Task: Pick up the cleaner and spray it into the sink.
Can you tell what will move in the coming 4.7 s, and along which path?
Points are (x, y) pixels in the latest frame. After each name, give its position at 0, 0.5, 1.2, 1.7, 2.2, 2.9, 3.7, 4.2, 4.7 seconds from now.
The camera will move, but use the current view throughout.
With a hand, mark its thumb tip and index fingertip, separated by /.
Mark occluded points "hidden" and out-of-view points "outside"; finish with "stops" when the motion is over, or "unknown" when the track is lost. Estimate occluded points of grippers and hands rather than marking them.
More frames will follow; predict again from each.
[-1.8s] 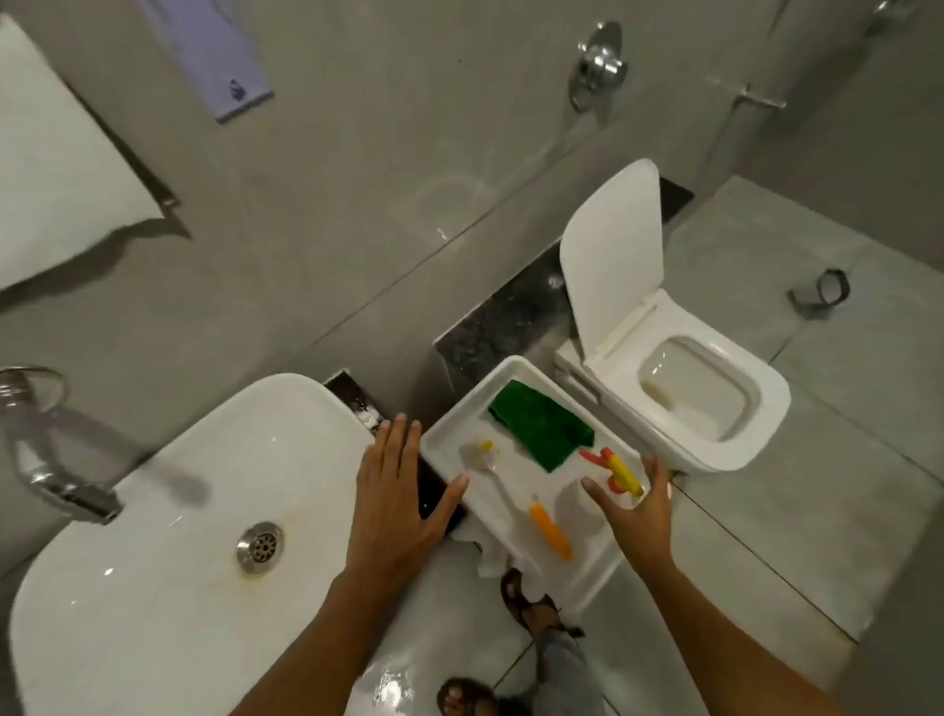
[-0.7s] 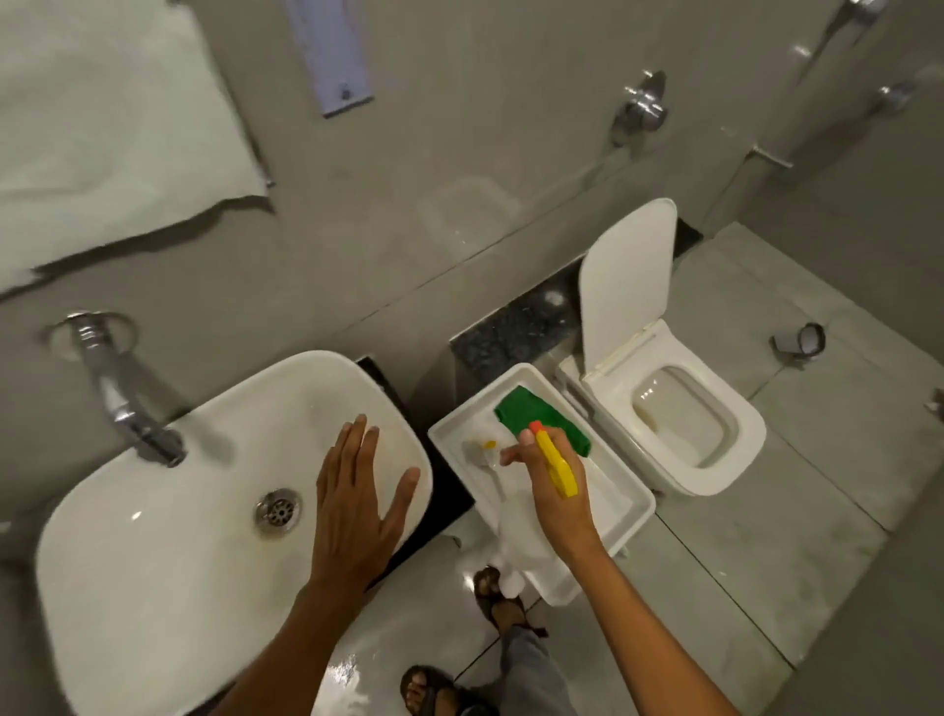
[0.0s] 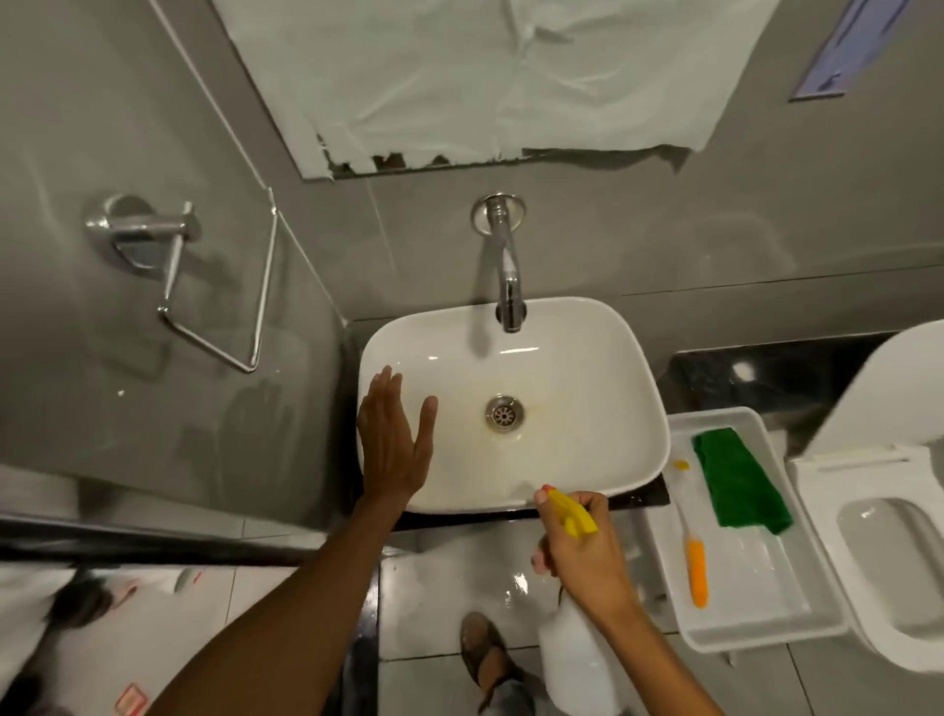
white spray bottle with yellow nozzle: (577, 608) (571, 598) (625, 603) (606, 559) (559, 594) (564, 567) (553, 616) (549, 539) (731, 541)
left hand: (429, 402)/(403, 379) (420, 398)/(393, 379) (422, 399)/(395, 381) (421, 399)/(394, 381) (419, 399)/(391, 380) (422, 400)/(396, 382) (421, 400)/(396, 385) (422, 400)/(398, 386) (610, 431)/(573, 392)
right hand: (540, 495)/(559, 510) (525, 481)/(542, 491) (602, 487)/(610, 503) (592, 454)/(607, 460) (523, 486)/(538, 491) (553, 460)/(562, 462) (525, 503)/(542, 517) (535, 451)/(552, 461) (752, 473)/(766, 471)

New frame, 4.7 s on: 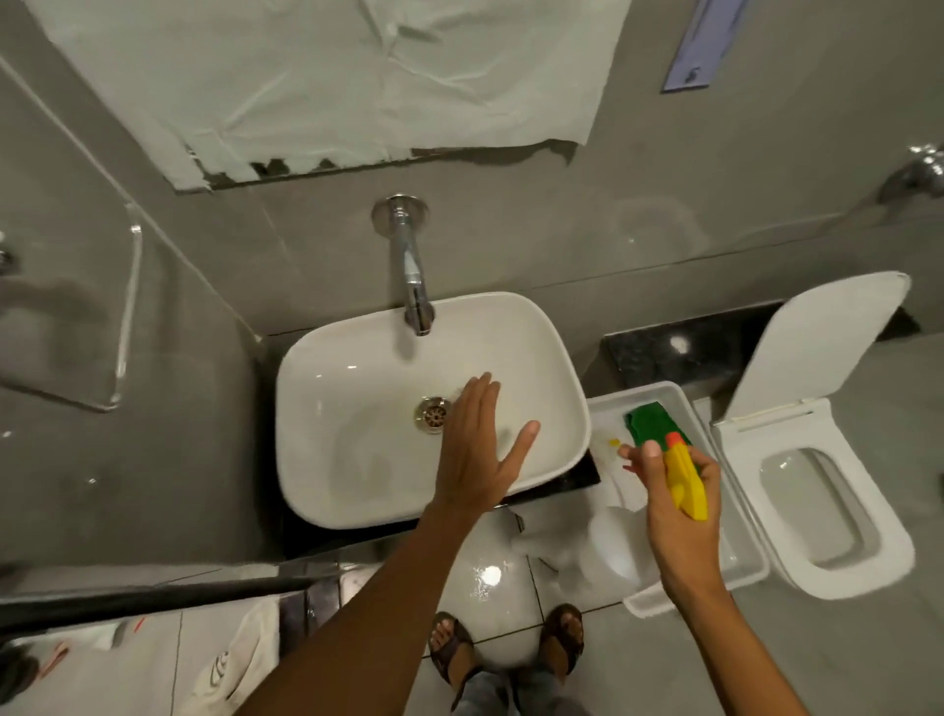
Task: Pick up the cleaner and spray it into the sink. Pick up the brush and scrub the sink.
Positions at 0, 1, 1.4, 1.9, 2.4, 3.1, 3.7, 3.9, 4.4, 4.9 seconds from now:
white spray bottle with yellow nozzle: (646, 514) (710, 514) (718, 528) stops
scrub brush with orange handle: (628, 503) (628, 503) (628, 503) (618, 492) (663, 489) (489, 456) (489, 428) (461, 506) (450, 495) (489, 420)
left hand: (530, 422)/(495, 387) (633, 431)/(598, 382) (639, 439)/(597, 387) (635, 440)/(597, 393) (642, 439)/(605, 382) (353, 414)/(311, 383) (341, 418)/(308, 394) (339, 418)/(306, 394) (339, 419)/(304, 401) (339, 415)/(313, 403)
right hand: (655, 448)/(670, 444) (709, 487)/(714, 479) (722, 524)/(749, 534) (632, 500)/(638, 504) (666, 492)/(659, 500) (493, 462)/(492, 465) (476, 425)/(483, 402) (442, 487)/(438, 475) (438, 494)/(443, 471) (477, 429)/(485, 398)

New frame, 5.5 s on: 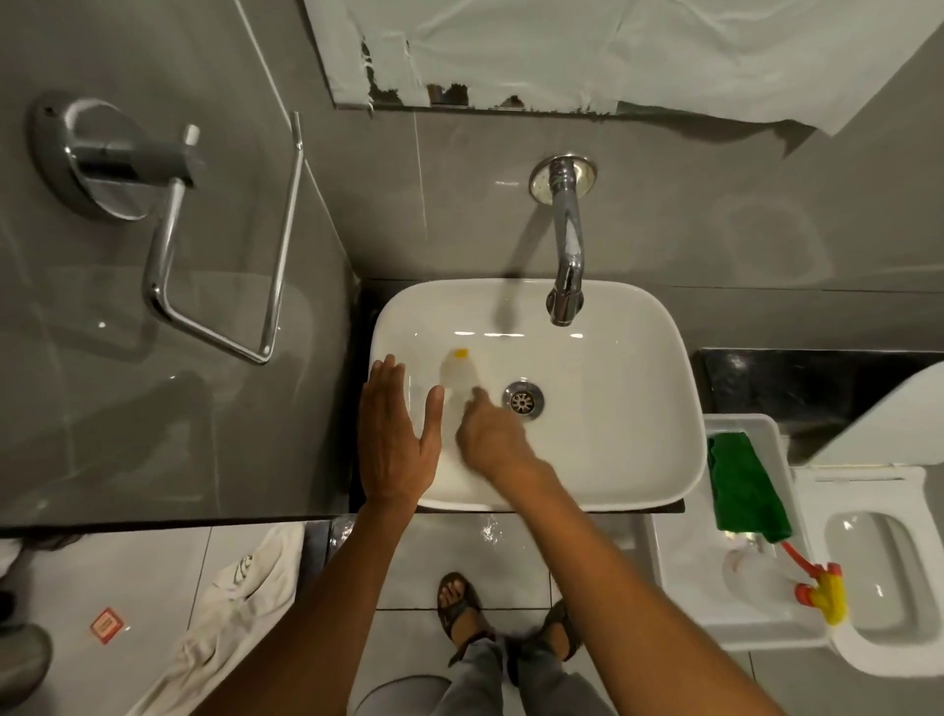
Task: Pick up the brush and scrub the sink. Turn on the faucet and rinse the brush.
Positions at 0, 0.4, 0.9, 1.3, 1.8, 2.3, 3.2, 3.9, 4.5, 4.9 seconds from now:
scrub brush with orange handle: (484, 416) (641, 471) (520, 387) (629, 487) (531, 483) (573, 454) (574, 464) (570, 472) (588, 478) (591, 477)
left hand: (436, 389)/(401, 366) (435, 389)/(398, 367) (434, 389)/(397, 368) (435, 391)/(399, 371) (482, 370)/(454, 392) (612, 291)/(549, 332) (579, 311)/(556, 327) (597, 310)/(566, 310) (583, 305)/(568, 291) (582, 300)/(566, 289)
right hand: (480, 414)/(482, 398) (636, 476)/(632, 468) (508, 385)/(516, 365) (625, 485)/(620, 479) (514, 473)/(528, 484) (566, 466)/(571, 462) (568, 474)/(569, 465) (562, 475)/(558, 485) (589, 477)/(598, 508) (588, 470)/(576, 503)

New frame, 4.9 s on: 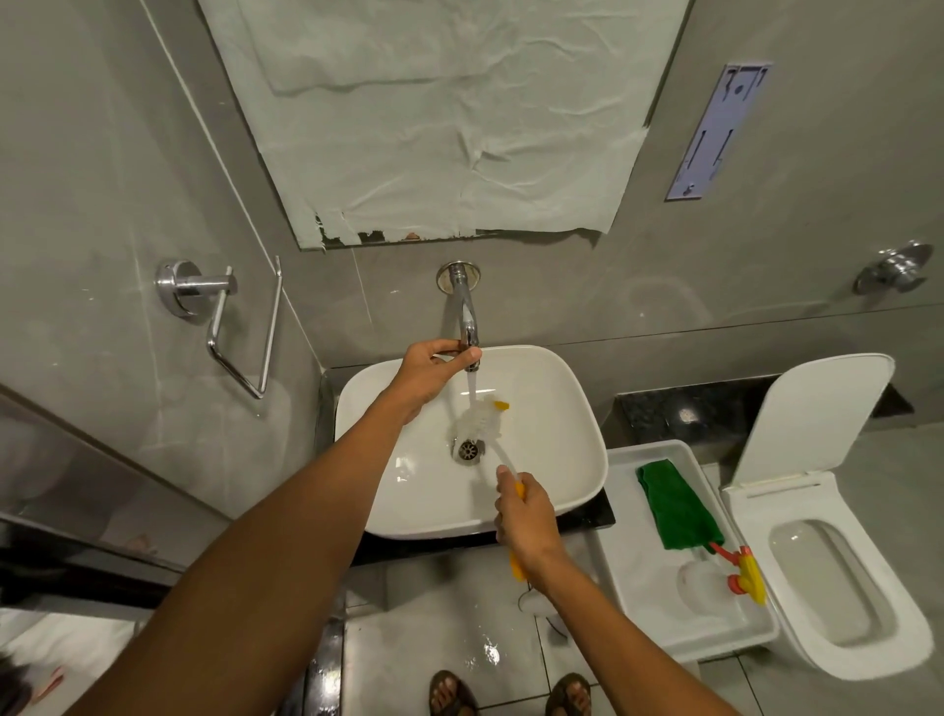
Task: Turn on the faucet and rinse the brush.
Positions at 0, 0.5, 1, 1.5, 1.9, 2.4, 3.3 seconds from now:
scrub brush with orange handle: (507, 475) (501, 470) (501, 475) (504, 475) (514, 480) (510, 489) (695, 502)
left hand: (478, 348)/(471, 346) (478, 355)/(472, 353) (484, 350)/(461, 355) (484, 351)/(443, 343) (448, 358)/(415, 359) (437, 363)/(421, 379) (565, 400)/(523, 389)
right hand: (504, 470)/(500, 498) (496, 469)/(496, 494) (494, 472)/(498, 490) (498, 474)/(504, 494) (508, 480)/(515, 496) (507, 496)/(510, 507) (701, 525)/(680, 535)

